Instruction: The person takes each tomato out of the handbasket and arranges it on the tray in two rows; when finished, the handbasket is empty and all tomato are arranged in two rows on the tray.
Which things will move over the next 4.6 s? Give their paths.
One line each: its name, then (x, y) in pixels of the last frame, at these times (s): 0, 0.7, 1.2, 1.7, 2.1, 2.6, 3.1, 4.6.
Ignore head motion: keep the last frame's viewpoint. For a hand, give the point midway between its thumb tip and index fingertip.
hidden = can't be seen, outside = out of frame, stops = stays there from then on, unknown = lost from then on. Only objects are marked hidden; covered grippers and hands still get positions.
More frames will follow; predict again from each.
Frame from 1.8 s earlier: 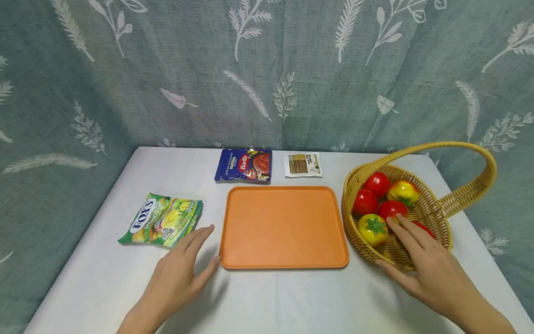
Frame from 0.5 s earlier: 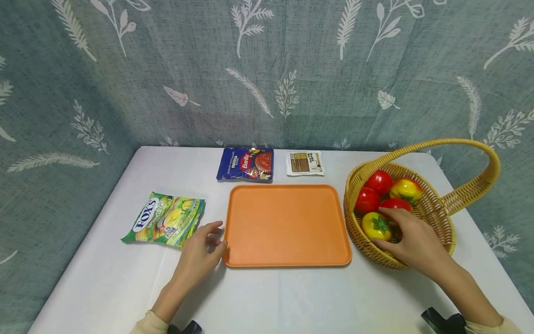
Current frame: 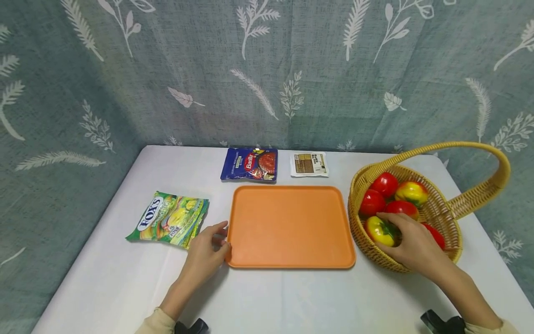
yellow tomato with green stem: (382, 231) (387, 233) (392, 225) (385, 224) (375, 225) (346, 231) (321, 232) (265, 238)
right hand: (367, 228) (374, 231) (375, 223) (369, 223) (358, 226) (330, 231) (306, 233) (251, 238)

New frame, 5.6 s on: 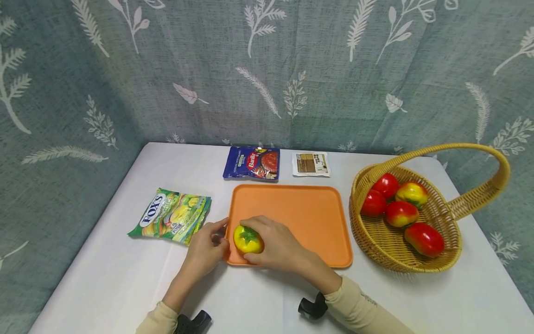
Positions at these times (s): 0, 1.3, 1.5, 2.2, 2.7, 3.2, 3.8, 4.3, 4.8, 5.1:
right hand: (236, 238) (250, 235) (259, 236) (307, 239) (357, 228) (370, 213) (389, 210) (404, 219) (408, 225) (408, 229)

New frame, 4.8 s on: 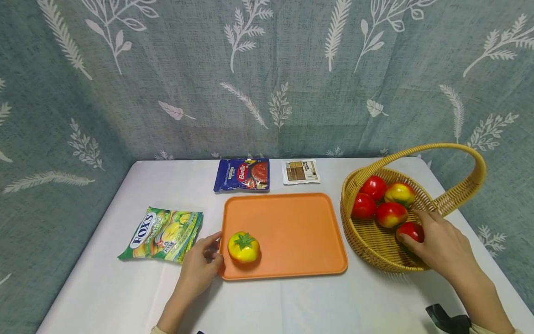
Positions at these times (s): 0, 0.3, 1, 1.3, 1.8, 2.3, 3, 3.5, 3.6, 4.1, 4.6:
red tomato: (411, 235) (412, 235) (409, 236) (412, 236) (411, 232) (400, 231) (384, 238) (371, 241) (369, 241) (366, 246) (359, 247)
right hand: (398, 225) (398, 229) (396, 235) (397, 233) (396, 228) (382, 226) (365, 231) (355, 236) (353, 235) (344, 235) (339, 238)

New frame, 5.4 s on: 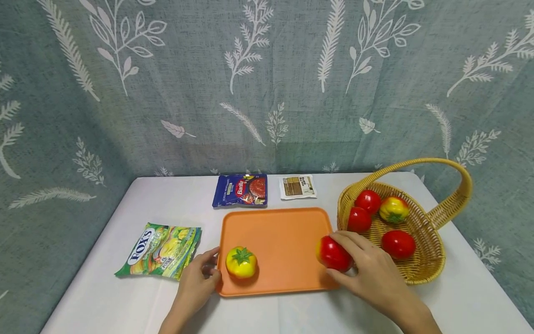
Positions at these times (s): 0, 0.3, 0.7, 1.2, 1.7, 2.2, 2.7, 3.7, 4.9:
red tomato: (335, 253) (327, 254) (315, 254) (300, 255) (292, 257) (287, 260) stops
right hand: (320, 253) (313, 255) (301, 256) (287, 256) (279, 257) (273, 260) (270, 263) (273, 259) (326, 254)

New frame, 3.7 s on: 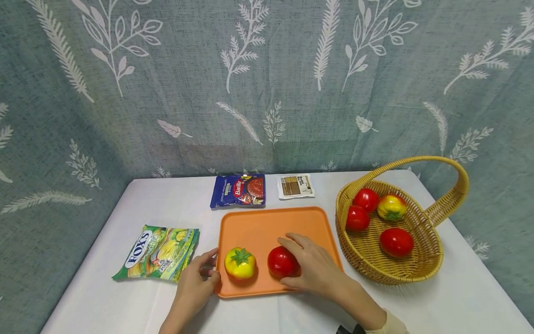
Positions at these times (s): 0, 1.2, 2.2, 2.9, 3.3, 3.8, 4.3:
right hand: (272, 260) (325, 253) (361, 238) (378, 233) (383, 231) (383, 236) (383, 239)

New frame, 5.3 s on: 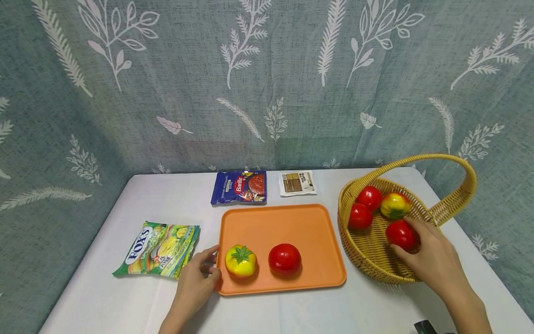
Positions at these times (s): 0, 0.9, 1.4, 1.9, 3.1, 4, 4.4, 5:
red tomato: (402, 236) (398, 232) (393, 235) (374, 239) (334, 250) (325, 254) (323, 258) (323, 261)
right hand: (390, 233) (386, 231) (381, 236) (358, 239) (322, 251) (313, 254) (311, 256) (311, 259)

